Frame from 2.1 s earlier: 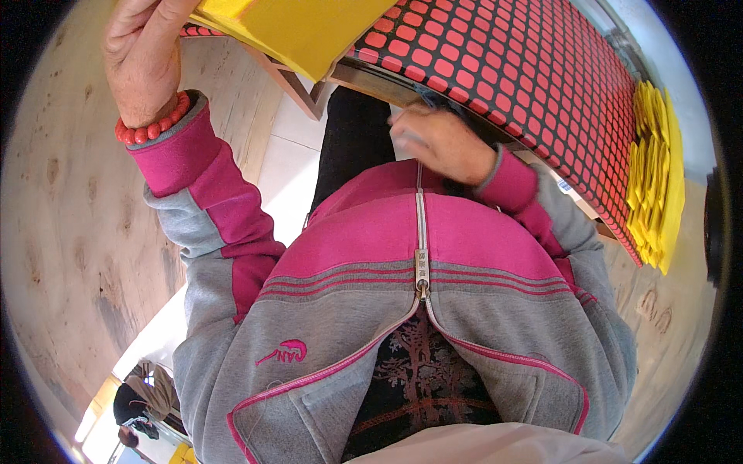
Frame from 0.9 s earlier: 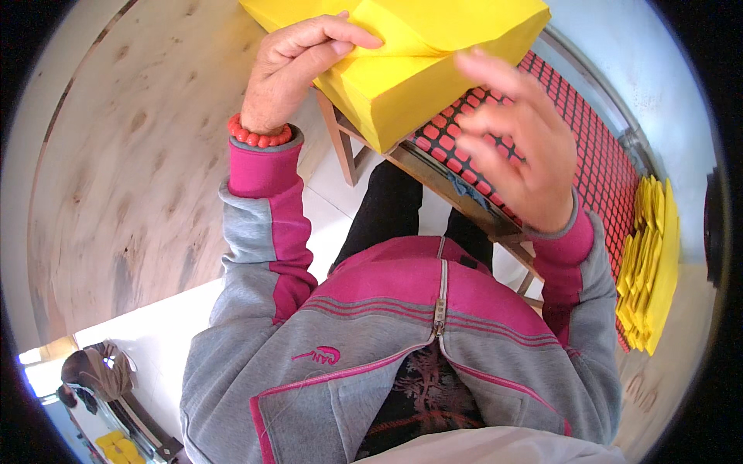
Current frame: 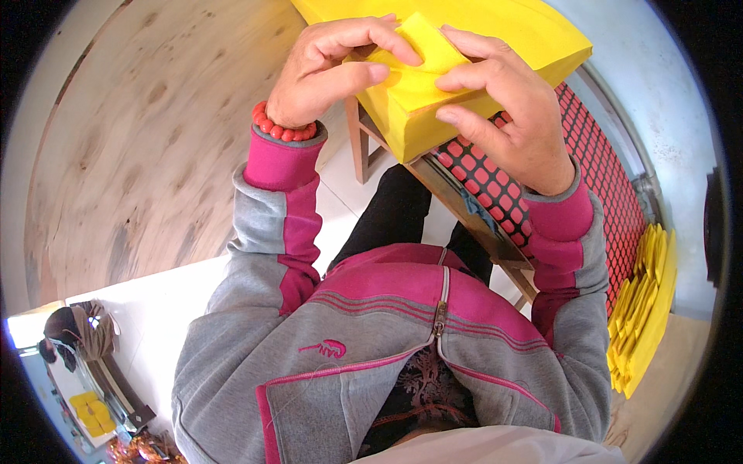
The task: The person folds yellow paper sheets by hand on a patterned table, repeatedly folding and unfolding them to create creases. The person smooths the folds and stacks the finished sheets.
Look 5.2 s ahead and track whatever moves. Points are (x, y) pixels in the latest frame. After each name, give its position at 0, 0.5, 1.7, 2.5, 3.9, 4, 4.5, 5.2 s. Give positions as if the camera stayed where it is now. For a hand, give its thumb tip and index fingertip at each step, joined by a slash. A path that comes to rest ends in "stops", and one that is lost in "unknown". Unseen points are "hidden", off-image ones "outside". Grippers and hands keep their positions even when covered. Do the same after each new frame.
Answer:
left hand: (373, 71)/(406, 62) (373, 70)/(402, 63) (384, 69)/(394, 64) (362, 56)/(368, 51) (365, 52)/(367, 29) (356, 54)/(363, 47) (360, 52)/(359, 45) (351, 85)/(378, 63)
right hand: (446, 107)/(450, 80) (447, 88)/(451, 75) (442, 92)/(448, 80) (443, 89)/(446, 79) (440, 93)/(447, 81) (440, 91)/(450, 80) (442, 86)/(452, 69) (437, 91)/(447, 79)

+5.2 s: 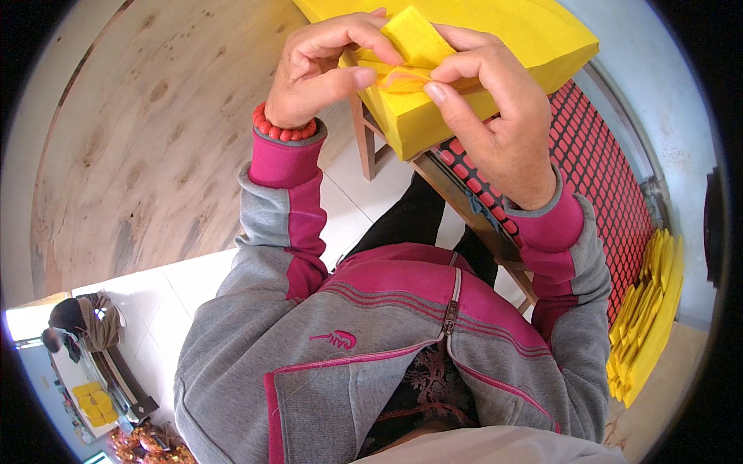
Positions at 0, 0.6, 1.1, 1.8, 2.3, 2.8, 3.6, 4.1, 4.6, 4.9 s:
stack of yellow paper sheets: (426, 44) (415, 117) (411, 93) (454, 35) (458, 45) (431, 36) (420, 33) stops
left hand: (348, 81)/(375, 59) (346, 48)/(366, 51) (329, 38)/(346, 31) (303, 39)/(318, 30) (369, 53)/(394, 56) (366, 52)/(397, 58) (372, 62)/(382, 56) (372, 52)/(380, 55) stops
right hand: (433, 87)/(443, 74) (437, 241)/(438, 225) (498, 200)/(501, 196) (452, 243)/(457, 238) (501, 95)/(509, 61) (451, 85)/(450, 66) (442, 78)/(445, 66) (445, 69)/(452, 55) (439, 78)/(447, 61) (440, 73)/(443, 62)

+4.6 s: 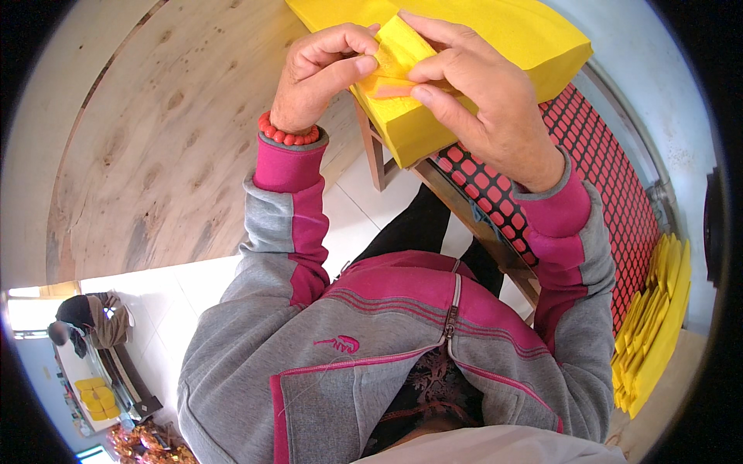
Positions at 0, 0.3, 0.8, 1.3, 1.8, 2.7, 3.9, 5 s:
stack of yellow paper sheets: (410, 44) (411, 46) (413, 46) (412, 45) (411, 45) (410, 46) (416, 44) (398, 102)
left hand: (365, 61)/(373, 65) (368, 62)/(373, 65) (368, 67)/(375, 62) (372, 59)/(376, 56) (359, 60)/(373, 54) (363, 61)/(378, 51) (383, 68)/(384, 60) (312, 24)/(325, 15)
right hand: (424, 88)/(430, 71) (426, 83)/(429, 73) (430, 78)/(432, 67) (427, 88)/(430, 69) (427, 83)/(432, 72) (424, 92)/(434, 76) (438, 69)/(447, 58) (467, 232)/(474, 222)

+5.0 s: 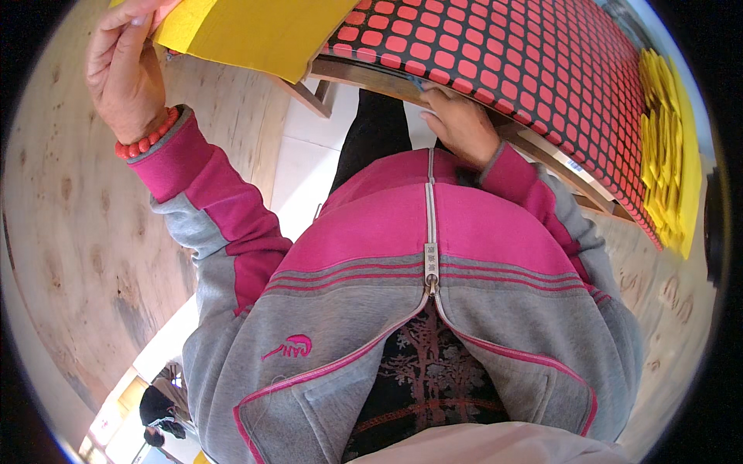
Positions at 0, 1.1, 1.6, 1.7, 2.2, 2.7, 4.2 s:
stack of yellow paper sheets: (255, 26) outside outside outside outside outside outside
left hand: (122, 31)/(128, 15) (171, 19)/(193, 2) (167, 25)/(192, 4) (159, 29)/(188, 7) (178, 25)/(185, 10) (182, 11)/(161, 16) (167, 49)/(180, 13)
right hand: (422, 112)/(424, 98) (287, 35)/(252, 11) outside outside outside outside outside

